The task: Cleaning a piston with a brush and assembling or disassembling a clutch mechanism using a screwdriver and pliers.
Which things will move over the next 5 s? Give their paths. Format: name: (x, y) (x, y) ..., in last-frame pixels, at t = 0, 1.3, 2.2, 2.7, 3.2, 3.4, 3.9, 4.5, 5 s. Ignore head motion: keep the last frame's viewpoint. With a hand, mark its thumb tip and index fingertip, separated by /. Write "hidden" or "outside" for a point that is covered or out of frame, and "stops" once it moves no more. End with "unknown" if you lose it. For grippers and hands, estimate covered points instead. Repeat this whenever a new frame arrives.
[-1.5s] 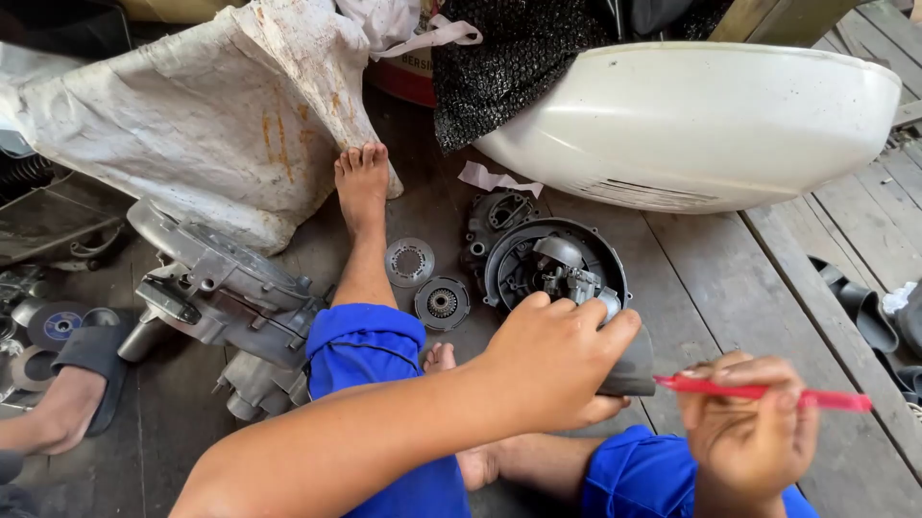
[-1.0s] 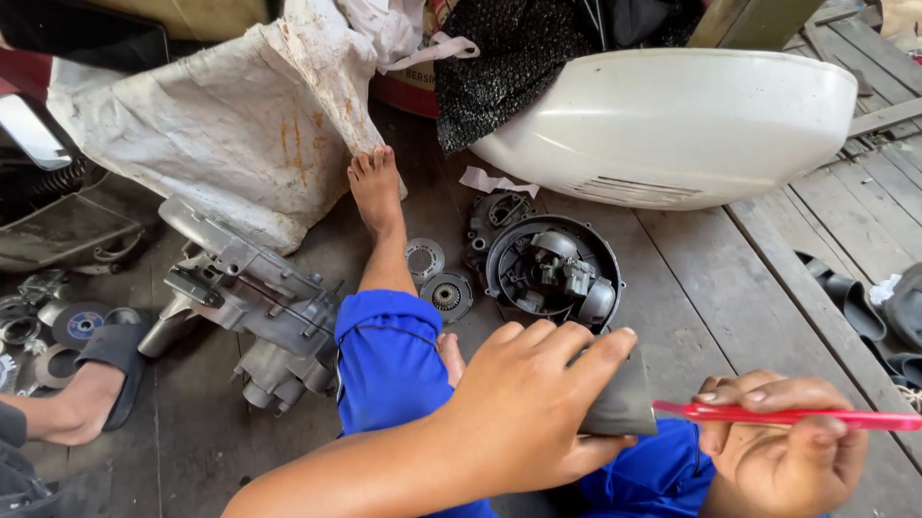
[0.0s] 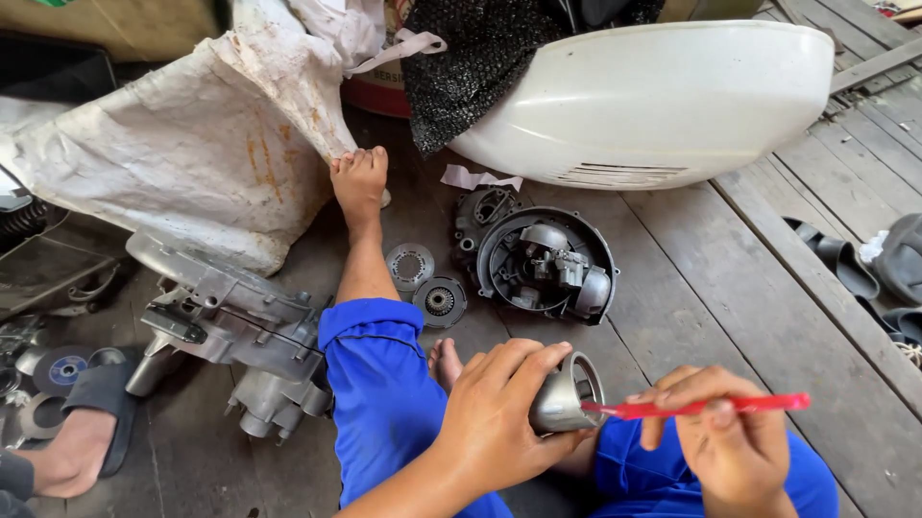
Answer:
metal piston: (565, 396) (520, 381) (518, 389) (514, 391) (506, 389) (505, 390) (509, 386) stops
red toothbrush: (684, 407) (647, 387) (615, 372) (611, 369) (597, 367) (606, 357) (599, 365) (626, 349) (621, 348)
left hand: (580, 430)/(567, 345) (541, 407)/(514, 334) (539, 415)/(513, 348) (532, 419)/(512, 348) (525, 419)/(499, 346) (526, 419)/(501, 344) (528, 416)/(503, 344) stops
right hand: (719, 405)/(667, 407) (689, 390)/(646, 382) (638, 362)/(603, 361) (639, 358)/(610, 345) (615, 358)/(590, 362) (629, 340)/(605, 352) (622, 354)/(590, 364) (688, 323)/(648, 334) (655, 325)/(628, 341)

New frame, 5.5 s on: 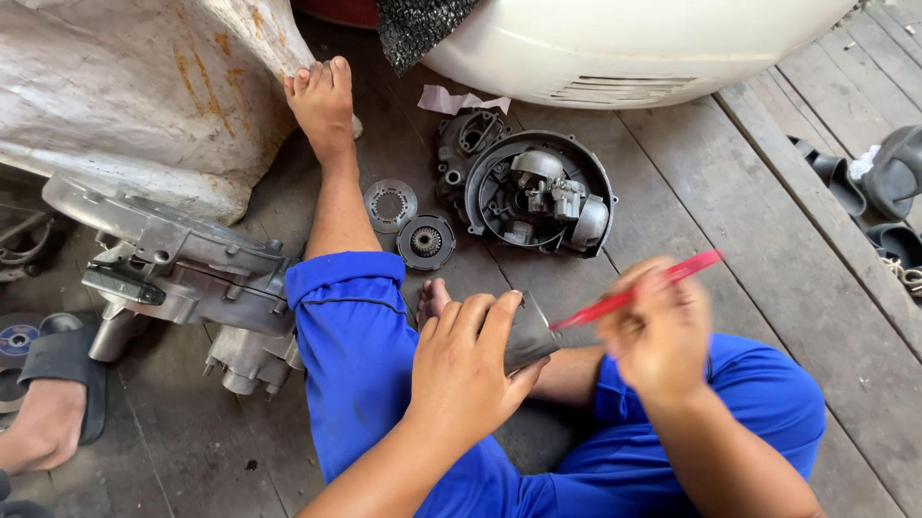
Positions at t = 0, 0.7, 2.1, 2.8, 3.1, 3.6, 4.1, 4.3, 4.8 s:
metal piston: (529, 334) (528, 337) (525, 329) (560, 387) (583, 477) outside outside outside outside
red toothbrush: (625, 298) (615, 287) (626, 282) (661, 378) (665, 448) (713, 516) outside (707, 515) (699, 499)
left hand: (542, 357)/(515, 290) (537, 355)/(517, 293) (534, 354)/(514, 286) (568, 410)/(561, 343) (594, 508)/(590, 439) outside outside outside outside/(616, 492)
right hand: (656, 275)/(624, 291) (653, 256)/(632, 272) (675, 251)/(639, 269) (685, 363)/(643, 369) (694, 436)/(650, 435) (740, 499)/(697, 505) (738, 505)/(692, 506) (730, 499)/(688, 505) (706, 492)/(670, 487)

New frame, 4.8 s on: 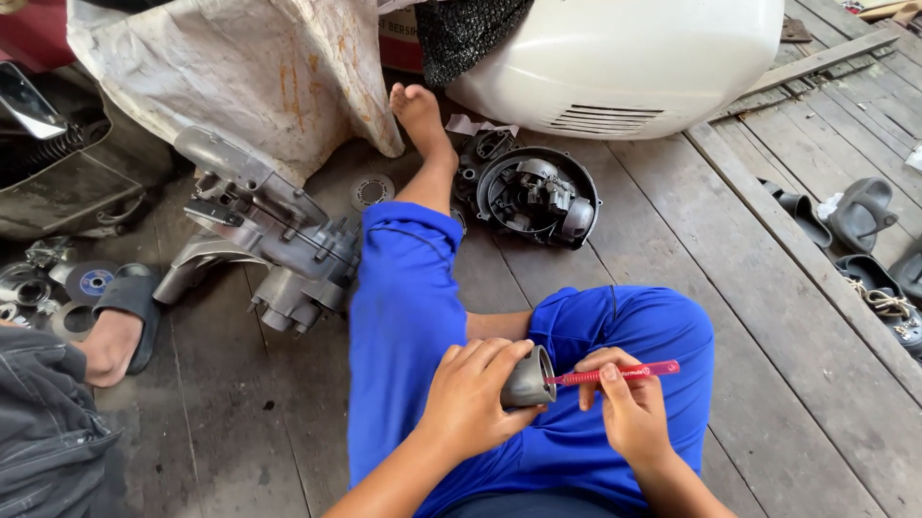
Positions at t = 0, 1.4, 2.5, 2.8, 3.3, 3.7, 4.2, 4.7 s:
metal piston: (529, 378) (487, 291) (489, 290) (490, 294) (483, 291) (479, 285) (467, 285) (471, 289)
red toothbrush: (602, 374) (537, 279) (546, 273) (543, 270) (534, 279) (589, 249) (572, 280) (504, 307)
left hand: (539, 407)/(529, 344) (497, 310)/(486, 267) (498, 310)/(483, 269) (499, 312)/(486, 272) (500, 312)/(479, 263) (492, 312)/(476, 255) (487, 291)/(468, 259) (484, 292)/(470, 264)
right hand: (606, 367)/(582, 369) (543, 269)/(530, 282) (566, 254)/(551, 265) (562, 247)/(550, 251) (551, 261)/(534, 271) (619, 231)/(596, 233) (602, 273)/(584, 273) (494, 322)/(487, 306)

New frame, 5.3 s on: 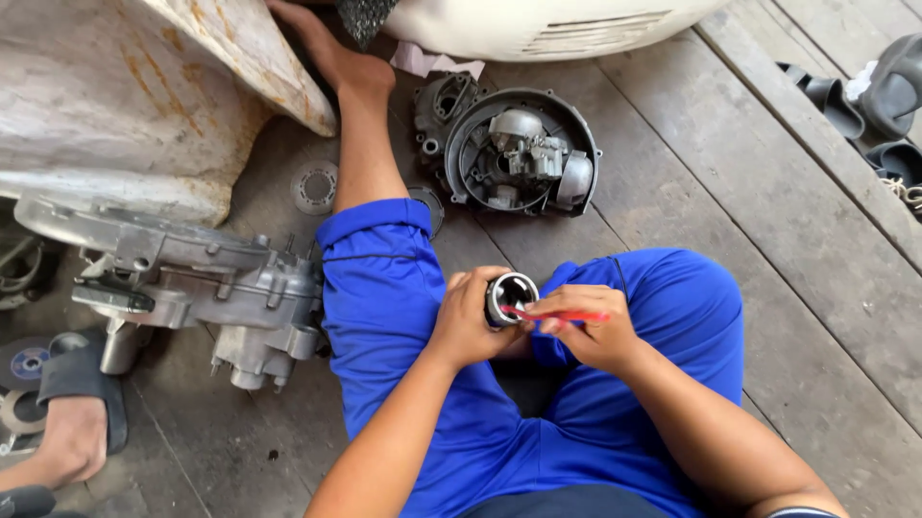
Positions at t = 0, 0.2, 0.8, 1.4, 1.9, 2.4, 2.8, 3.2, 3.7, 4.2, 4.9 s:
metal piston: (509, 299) (507, 302) (487, 257) (502, 222) (502, 227) (492, 230) (493, 231) (501, 229) (487, 221) (477, 214) (491, 227)
red toothbrush: (550, 314) (629, 260) (536, 273) (541, 252) (545, 236) (546, 247) (544, 246) (564, 222) (501, 280) (506, 244) (539, 246)
left hand: (524, 329)/(508, 274) (521, 315)/(521, 269) (467, 226)/(484, 253) (498, 198)/(498, 204) (496, 205)/(501, 207) (483, 206)/(493, 205) (482, 206)/(493, 208) (491, 204)/(498, 208) (470, 198)/(481, 202) (461, 191)/(468, 191) (478, 207)/(488, 200)
right hand: (541, 325)/(527, 315) (657, 252)/(623, 256) (548, 295)/(535, 279) (569, 266)/(547, 245) (559, 245)/(545, 234) (557, 252)/(542, 240) (558, 244)/(546, 237) (571, 232)/(561, 224) (520, 293)/(532, 284) (495, 267)/(503, 265) (545, 253)/(533, 242)

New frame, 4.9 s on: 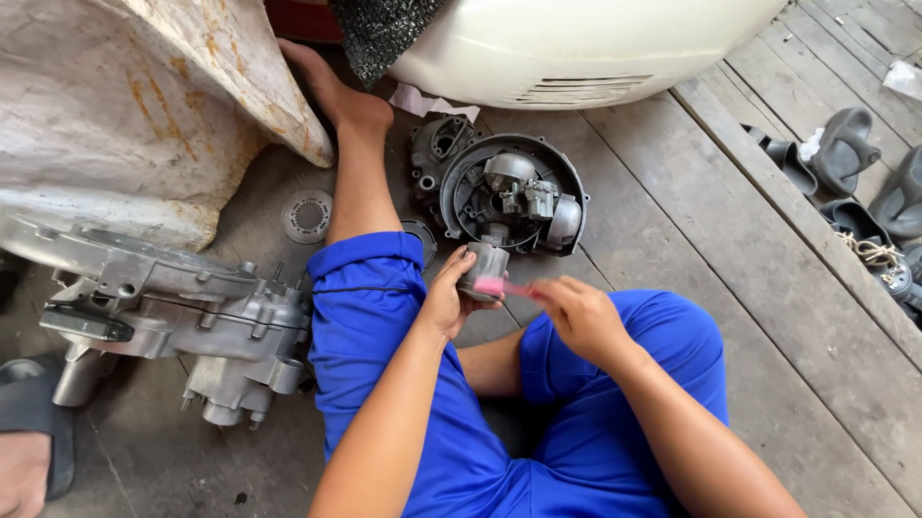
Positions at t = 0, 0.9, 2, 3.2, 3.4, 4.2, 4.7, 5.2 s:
red toothbrush: (534, 294) (532, 304) (539, 287) (528, 304) (534, 300) (536, 300) (543, 293) (545, 275)

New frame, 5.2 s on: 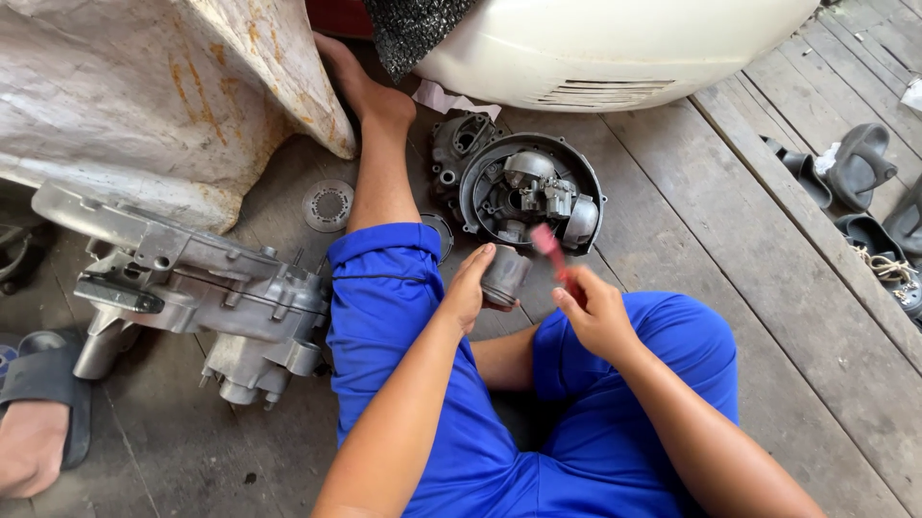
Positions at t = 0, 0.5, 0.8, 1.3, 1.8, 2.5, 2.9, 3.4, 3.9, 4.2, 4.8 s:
metal piston: (504, 275) (566, 264) (584, 256) (578, 249) (577, 250) (574, 250) (574, 241) (572, 243) stops
red toothbrush: (560, 269) (587, 258) (627, 238) (617, 231) (623, 230) (619, 227) (617, 219) (613, 220) stops
round dark clutch assembly with center gear: (439, 232) (439, 232) (424, 222) (474, 261) (397, 327) (369, 364) (342, 363) (326, 365) (346, 358) stops
left hand: (494, 242)/(506, 246) (515, 240)/(496, 235) (438, 232)/(420, 220) (469, 268)/(467, 255) (409, 336)/(403, 310) (380, 375)/(388, 328) (377, 378)/(375, 322) (385, 376)/(375, 320) (411, 369)/(372, 322) (403, 373)/(400, 315) (392, 389)/(388, 306)
right hand: (555, 292)/(557, 282) (552, 294)/(587, 243) (566, 280)/(604, 232) (565, 277)/(595, 227) (567, 272)/(597, 227) (565, 270)/(595, 224) (574, 261)/(592, 218) (571, 262)/(588, 220) (572, 260)/(589, 219) (571, 264)/(587, 220) (568, 270)/(584, 222)

